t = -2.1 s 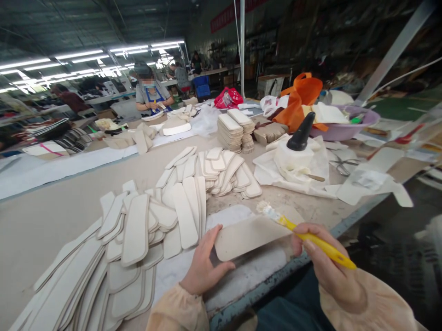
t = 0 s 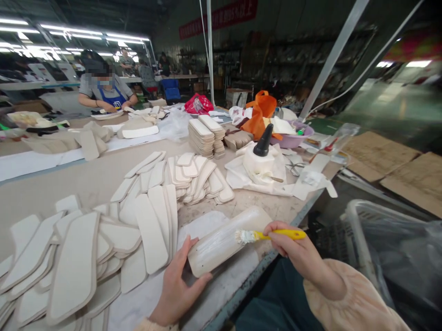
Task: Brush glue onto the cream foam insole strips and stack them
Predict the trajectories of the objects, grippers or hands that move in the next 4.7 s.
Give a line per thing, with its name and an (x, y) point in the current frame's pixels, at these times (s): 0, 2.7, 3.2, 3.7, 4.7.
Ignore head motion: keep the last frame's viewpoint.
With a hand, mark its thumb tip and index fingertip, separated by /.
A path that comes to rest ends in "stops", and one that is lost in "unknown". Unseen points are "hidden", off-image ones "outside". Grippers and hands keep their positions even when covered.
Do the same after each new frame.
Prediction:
yellow-handled glue brush: (271, 235) (305, 240) (306, 237) (293, 209) (293, 206)
cream foam insole strip: (151, 232) (151, 232) (145, 226) (224, 250) (252, 222)
left hand: (206, 271)/(188, 237) (163, 258)/(157, 255) (140, 254)/(144, 253) (163, 247)/(167, 244) (201, 237)/(201, 250)
right hand: (269, 232)/(265, 237) (303, 242)/(299, 238) (304, 241)/(301, 233) (285, 212)/(280, 203) (274, 211)/(285, 205)

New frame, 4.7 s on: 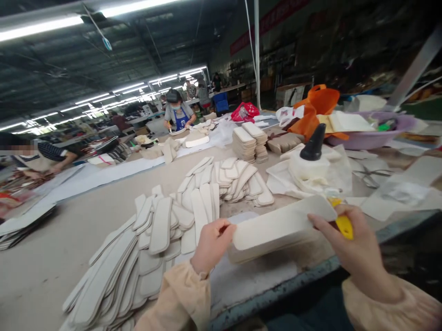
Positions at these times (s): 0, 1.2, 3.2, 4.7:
yellow-handled glue brush: (341, 217) (319, 224) (312, 227) (339, 280)
beige insole base strip: (280, 245) (280, 245) (280, 245) (279, 265)
cream foam insole strip: (283, 222) (270, 235) (258, 238) (276, 257)
left hand: (235, 225)/(234, 236) (231, 247)/(225, 239) (235, 242)/(224, 238) (255, 211)/(249, 196)
right hand: (312, 218)/(331, 215) (297, 227)/(313, 226) (297, 237)/(303, 232) (309, 283)/(327, 285)

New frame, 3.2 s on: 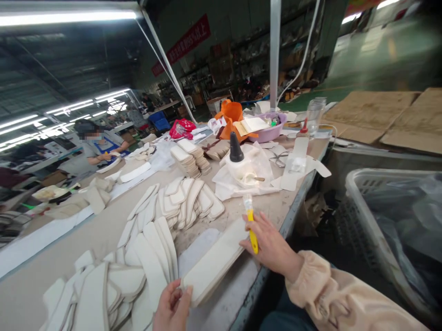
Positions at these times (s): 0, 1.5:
yellow-handled glue brush: (251, 225) (266, 283)
beige insole base strip: (220, 266) (214, 308)
cream foam insole strip: (215, 260) (212, 304)
left hand: (191, 283)/(182, 282) (169, 262)/(168, 240)
right hand: (244, 241)/(247, 233) (248, 302)/(261, 293)

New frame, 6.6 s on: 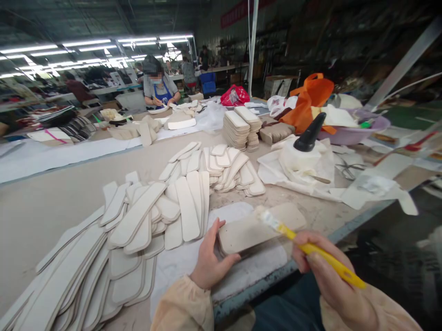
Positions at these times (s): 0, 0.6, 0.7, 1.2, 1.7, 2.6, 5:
yellow-handled glue brush: hidden (270, 224) (281, 220) (327, 219) (255, 263) (283, 227) (355, 241)
left hand: (236, 254)/(217, 220) (234, 251)/(214, 217) (234, 251)/(215, 218) (232, 249)/(216, 218) (232, 250)/(214, 219) (236, 254)/(212, 216) (196, 235)/(194, 225)

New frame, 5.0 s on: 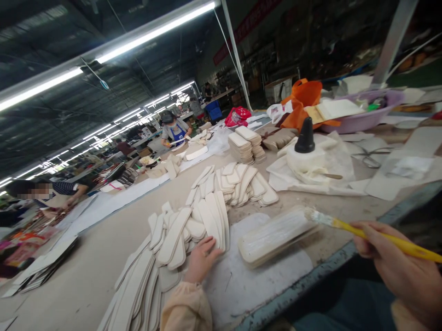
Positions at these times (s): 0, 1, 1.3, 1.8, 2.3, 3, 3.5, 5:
yellow-handled glue brush: (366, 234) (341, 210) (339, 203) (320, 210) (313, 210) (308, 211) (271, 234) (344, 226)
cream foam insole strip: (209, 222) (255, 224) (277, 225) (276, 233) (273, 236) (269, 234) (271, 233) (274, 228)
right hand: (364, 228)/(354, 227) (337, 215)/(330, 206) (318, 207)/(330, 200) (305, 216)/(309, 209) (300, 215)/(303, 209) (302, 215)/(298, 208) (271, 258)/(271, 246) (323, 234)/(338, 230)

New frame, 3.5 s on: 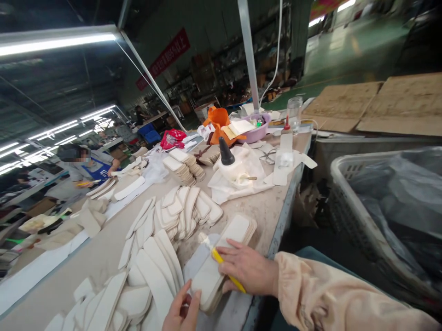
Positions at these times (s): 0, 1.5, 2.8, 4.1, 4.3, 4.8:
yellow-handled glue brush: (220, 260) (263, 227) (266, 223) (272, 213) stops
beige insole base strip: (222, 262) (215, 262) (219, 254) (228, 260) (232, 262) (237, 262)
cream foam insole strip: (221, 257) (216, 255) (220, 249) (228, 256) (232, 258) (236, 258)
left hand: (199, 290)/(190, 284) (160, 267)/(159, 256) (166, 270)/(163, 258) (188, 290)/(187, 273) (198, 296)/(198, 281) (203, 301)/(207, 291)
right hand: (223, 293)/(222, 275) (252, 243)/(261, 232) (252, 236)/(261, 226) (260, 222)/(270, 217) (260, 219)/(270, 214) (259, 220)/(269, 213)

